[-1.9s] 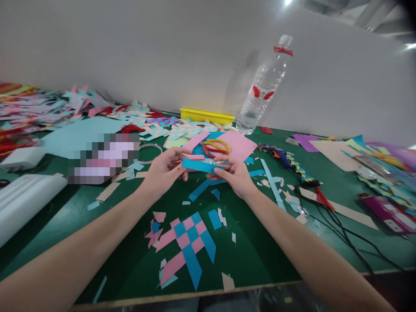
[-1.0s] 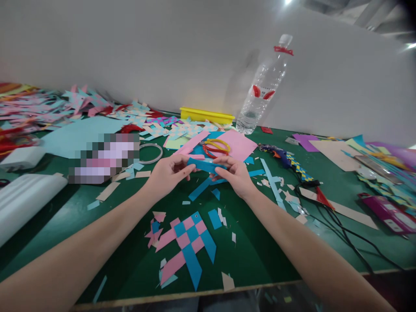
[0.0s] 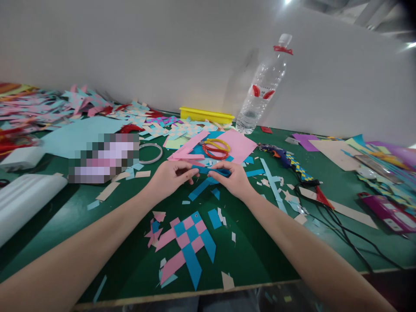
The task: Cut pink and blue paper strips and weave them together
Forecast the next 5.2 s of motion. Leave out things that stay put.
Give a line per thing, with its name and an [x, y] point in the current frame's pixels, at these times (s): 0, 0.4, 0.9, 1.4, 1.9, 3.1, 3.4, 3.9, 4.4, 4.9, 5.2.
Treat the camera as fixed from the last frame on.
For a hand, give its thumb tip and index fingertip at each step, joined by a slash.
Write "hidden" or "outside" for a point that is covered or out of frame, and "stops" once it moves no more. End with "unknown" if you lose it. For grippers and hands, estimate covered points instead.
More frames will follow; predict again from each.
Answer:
blue paper strip: [208, 171] [208, 170] [203, 161] [204, 160] [201, 159] [191, 163] stops
blue paper strip: [202, 187] [202, 187] [202, 187] [202, 187] [202, 187] [213, 174] [213, 176] [210, 175] [208, 176] [208, 180] [205, 172]
left hand: [199, 171]/[197, 178] [198, 169]/[198, 174] [192, 160]/[192, 164] [191, 161]/[191, 161] [190, 161]/[189, 160] [201, 188]/[198, 184] [199, 187]/[200, 181] [200, 186]/[201, 179] [201, 183]/[197, 185] [204, 182]/[206, 166] [202, 178]/[201, 182]
right hand: [210, 173]/[211, 172] [210, 174]/[211, 171] [220, 161]/[219, 160] [219, 160]/[220, 159] [228, 155]/[227, 151] [233, 154]/[229, 154] [228, 160]/[226, 159] [221, 166]/[221, 170] [217, 176]/[210, 168] [219, 179]/[204, 177] [214, 175]/[212, 163]

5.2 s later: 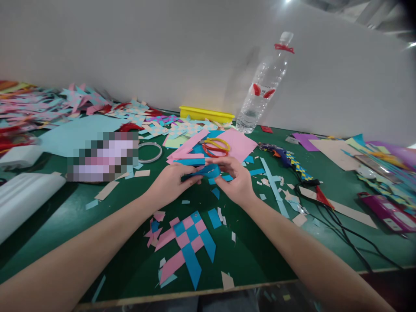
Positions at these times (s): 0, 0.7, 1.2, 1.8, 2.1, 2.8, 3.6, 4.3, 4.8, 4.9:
blue paper strip: [205, 172] [209, 168] [206, 164] [204, 162] [204, 162] [204, 162] [195, 159] stops
left hand: [202, 177]/[201, 181] [198, 171]/[199, 174] [196, 168]/[197, 168] [194, 165]/[196, 166] [190, 163]/[194, 162] [191, 162]/[193, 163] [175, 148]/[172, 144] [204, 191]/[201, 188] [200, 183]/[199, 188] [197, 178]/[196, 184]
right hand: [214, 175]/[212, 163] [212, 170]/[214, 163] [214, 168]/[215, 160] [218, 163]/[218, 162] [218, 163]/[217, 160] [219, 162]/[218, 160] [231, 153]/[226, 154] [230, 154]/[225, 156] [234, 156]/[227, 155] [232, 161]/[225, 159]

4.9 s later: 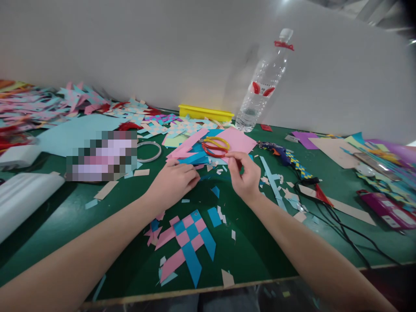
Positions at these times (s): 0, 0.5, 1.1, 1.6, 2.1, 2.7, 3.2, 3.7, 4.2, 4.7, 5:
blue paper strip: [218, 179] [224, 146] [225, 148] [207, 167] [210, 162] [210, 163] [210, 164] [203, 161] stops
left hand: [197, 177]/[195, 183] [195, 163]/[194, 169] [195, 163]/[198, 164] [201, 169]/[203, 176] [201, 170]/[200, 165] [198, 170]/[197, 163] [196, 169]/[197, 169] [190, 163]/[190, 163] stops
right hand: [232, 160]/[224, 157] [213, 172]/[208, 150] [221, 166]/[213, 153] [213, 175]/[209, 172] [223, 160]/[229, 149] [216, 165]/[218, 156] [214, 167]/[216, 162] [219, 160]/[218, 160] stops

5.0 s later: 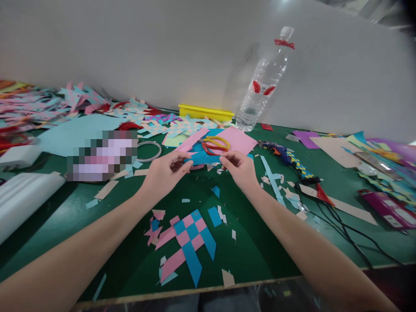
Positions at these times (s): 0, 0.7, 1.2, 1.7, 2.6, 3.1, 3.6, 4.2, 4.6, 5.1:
blue paper strip: hidden [190, 161] [194, 159] [191, 161] [200, 167] [211, 165] [214, 161] hidden hidden hidden
blue paper strip: hidden [192, 159] [197, 155] [193, 159] [202, 164] [217, 158] [216, 158] hidden hidden hidden
blue paper strip: [205, 159] [221, 147] [226, 149] [206, 181] stops
pink paper strip: hidden hidden hidden [195, 155] [189, 155] [185, 154] [180, 150] [195, 159] [201, 165] [197, 163]
left hand: [193, 164]/[191, 162] [189, 167]/[185, 158] [193, 164]/[191, 158] [187, 164]/[186, 157] [190, 160]/[190, 153] [176, 159]/[174, 153] [170, 150]/[168, 140] [190, 164]/[195, 152] [191, 165]/[195, 164] [190, 164]/[192, 163]
right hand: [221, 158]/[221, 159] [238, 151]/[238, 151] [229, 156]/[228, 150] [225, 160]/[223, 153] [215, 165]/[213, 165] [220, 161]/[220, 151] [223, 163]/[219, 161] [214, 167]/[213, 159] [213, 168]/[212, 168] [216, 166]/[214, 167]

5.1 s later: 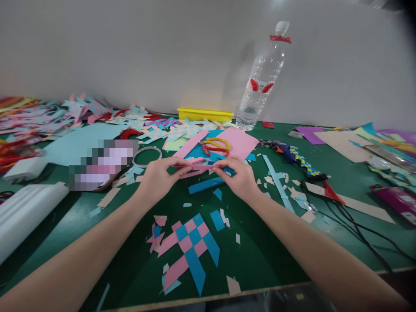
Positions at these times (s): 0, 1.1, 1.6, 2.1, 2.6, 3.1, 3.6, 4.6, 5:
blue paper strip: [206, 184] [226, 140] [219, 155] [217, 158] [218, 157] [216, 159] [218, 166] [211, 175] [213, 175]
pink paper strip: [197, 166] [190, 154] [190, 158] [190, 161] [190, 161] [192, 162] [195, 163] [196, 160] [196, 165]
left hand: [189, 167]/[191, 166] [179, 158]/[179, 157] [179, 158]/[180, 158] [178, 158]/[180, 159] [178, 159]/[180, 160] [183, 164]/[186, 164] [188, 168]/[194, 167] [188, 162]/[187, 159] [192, 166]/[191, 164]
right hand: [215, 169]/[214, 169] [236, 153]/[235, 153] [225, 163]/[223, 164] [222, 166]/[220, 166] [224, 163]/[222, 163] [221, 166]/[219, 166] [216, 171]/[215, 158] [211, 176]/[213, 164] [216, 170]/[216, 165]

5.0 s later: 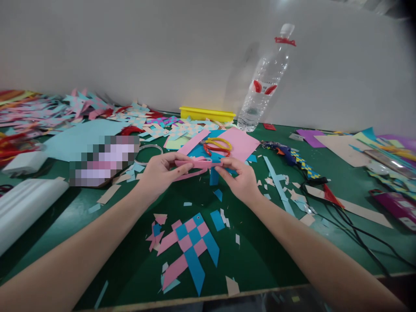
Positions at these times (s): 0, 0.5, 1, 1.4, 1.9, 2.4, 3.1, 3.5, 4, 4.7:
blue paper strip: [214, 175] [220, 176] [217, 189] [207, 187] [210, 186] [201, 182] [202, 184] [200, 187] [198, 186] [195, 186]
pink paper strip: [198, 164] [200, 161] [202, 168] [198, 162] [214, 155] [213, 154] [219, 167] [217, 167] [220, 166] [214, 165]
left hand: [194, 165]/[193, 163] [191, 162]/[191, 160] [204, 183]/[212, 181] [208, 183]/[204, 182] [197, 171]/[196, 177] [193, 162]/[194, 170] [201, 170]/[197, 180] [204, 175]/[202, 170] [201, 171]/[201, 161] [198, 168]/[197, 162]
right hand: [217, 169]/[218, 165] [221, 167]/[218, 164] [219, 172]/[214, 170] [210, 187]/[208, 179] [223, 172]/[223, 163] [226, 156]/[220, 160] [217, 166]/[215, 171] [216, 166]/[213, 175] [219, 164]/[217, 175] [220, 162]/[216, 168]

